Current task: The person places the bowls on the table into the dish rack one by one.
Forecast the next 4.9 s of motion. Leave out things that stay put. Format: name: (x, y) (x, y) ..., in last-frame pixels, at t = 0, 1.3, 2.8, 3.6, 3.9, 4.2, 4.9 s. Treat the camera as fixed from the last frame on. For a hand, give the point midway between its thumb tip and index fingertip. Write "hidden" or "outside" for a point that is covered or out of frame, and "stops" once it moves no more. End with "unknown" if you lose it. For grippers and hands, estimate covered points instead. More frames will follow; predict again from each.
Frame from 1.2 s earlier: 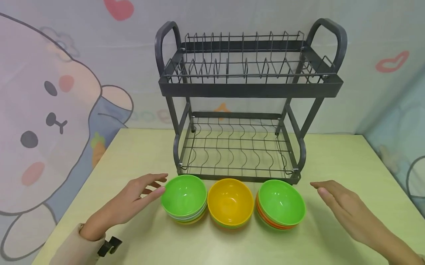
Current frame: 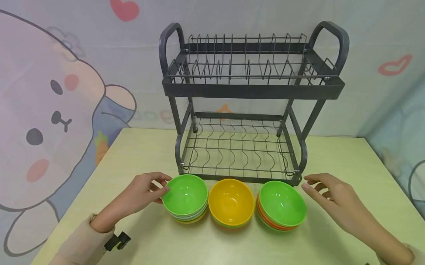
green plastic bowl: (185, 195) (188, 191) (211, 190) (215, 190) (217, 187) (219, 185) (235, 174)
left hand: (172, 182) (173, 177) (194, 173) (199, 172) (199, 170) (193, 164) (176, 149)
right hand: (296, 180) (279, 174) (231, 178) (227, 179) (229, 177) (231, 176) (248, 169)

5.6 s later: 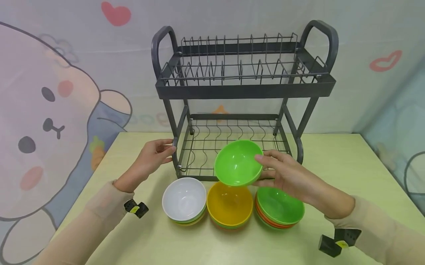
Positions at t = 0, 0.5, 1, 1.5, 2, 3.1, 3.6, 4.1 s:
green plastic bowl: (238, 163) (241, 156) (240, 146) (234, 139) (228, 135) (216, 126) (215, 124) (211, 123)
right hand: (252, 156) (253, 148) (251, 139) (246, 131) (236, 128) (219, 120) (216, 118) (211, 116)

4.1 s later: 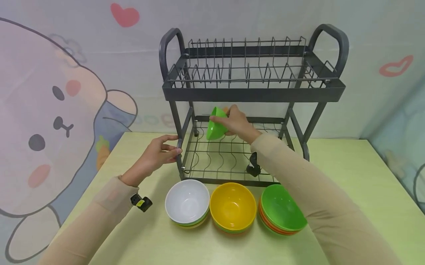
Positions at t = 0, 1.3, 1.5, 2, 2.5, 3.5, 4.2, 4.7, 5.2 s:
green plastic bowl: (216, 124) (210, 125) stops
left hand: (181, 144) (181, 144) (181, 144) (181, 143) (181, 144) (181, 144) (179, 160) (179, 179) (177, 185)
right hand: (216, 117) (207, 119) (205, 118) (206, 116) (207, 118) (214, 121) (218, 124) (224, 129) (223, 135)

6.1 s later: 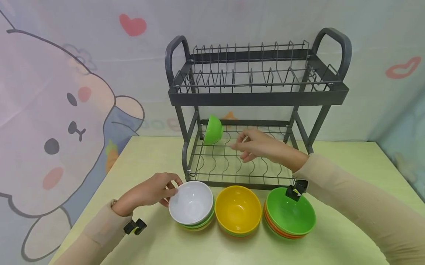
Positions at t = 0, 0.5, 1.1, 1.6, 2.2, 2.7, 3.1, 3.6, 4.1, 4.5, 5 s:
white plastic bowl: (191, 202) (191, 198) (193, 193) (197, 187) (200, 182) (204, 176) (210, 171) (218, 161) (226, 154) (232, 148) (235, 139)
left hand: (181, 187) (180, 183) (182, 178) (185, 173) (187, 169) (184, 162) (180, 153) (183, 151) stops
right hand: (232, 145) (229, 152) (218, 163) (207, 170) (208, 166) (212, 161) (218, 157) (225, 149) (231, 143) (235, 138) (239, 131)

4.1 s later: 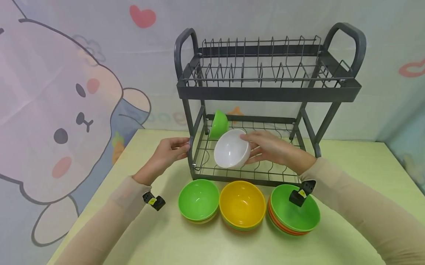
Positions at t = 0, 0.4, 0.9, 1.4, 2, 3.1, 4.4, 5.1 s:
white plastic bowl: (232, 149) (237, 143) (241, 135) (241, 126) (236, 125) (228, 125) stops
left hand: (190, 143) (190, 144) (190, 144) (190, 144) (190, 145) (190, 145) (188, 147) (188, 160)
right hand: (237, 139) (241, 134) (245, 127) (242, 120) (234, 119) (227, 118) (240, 121) (235, 128)

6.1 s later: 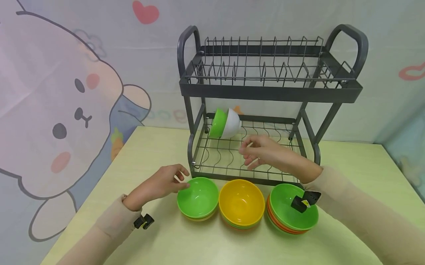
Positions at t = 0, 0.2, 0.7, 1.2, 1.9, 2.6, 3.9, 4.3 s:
green plastic bowl: (198, 197) (198, 197) (198, 197) (197, 197) (193, 194) (197, 184) (212, 170) (221, 164)
left hand: (189, 178) (189, 179) (188, 181) (187, 181) (182, 178) (185, 170) (189, 151) (186, 144)
right hand: (237, 149) (236, 156) (229, 171) (226, 173) (221, 172) (212, 169) (223, 160) (231, 155)

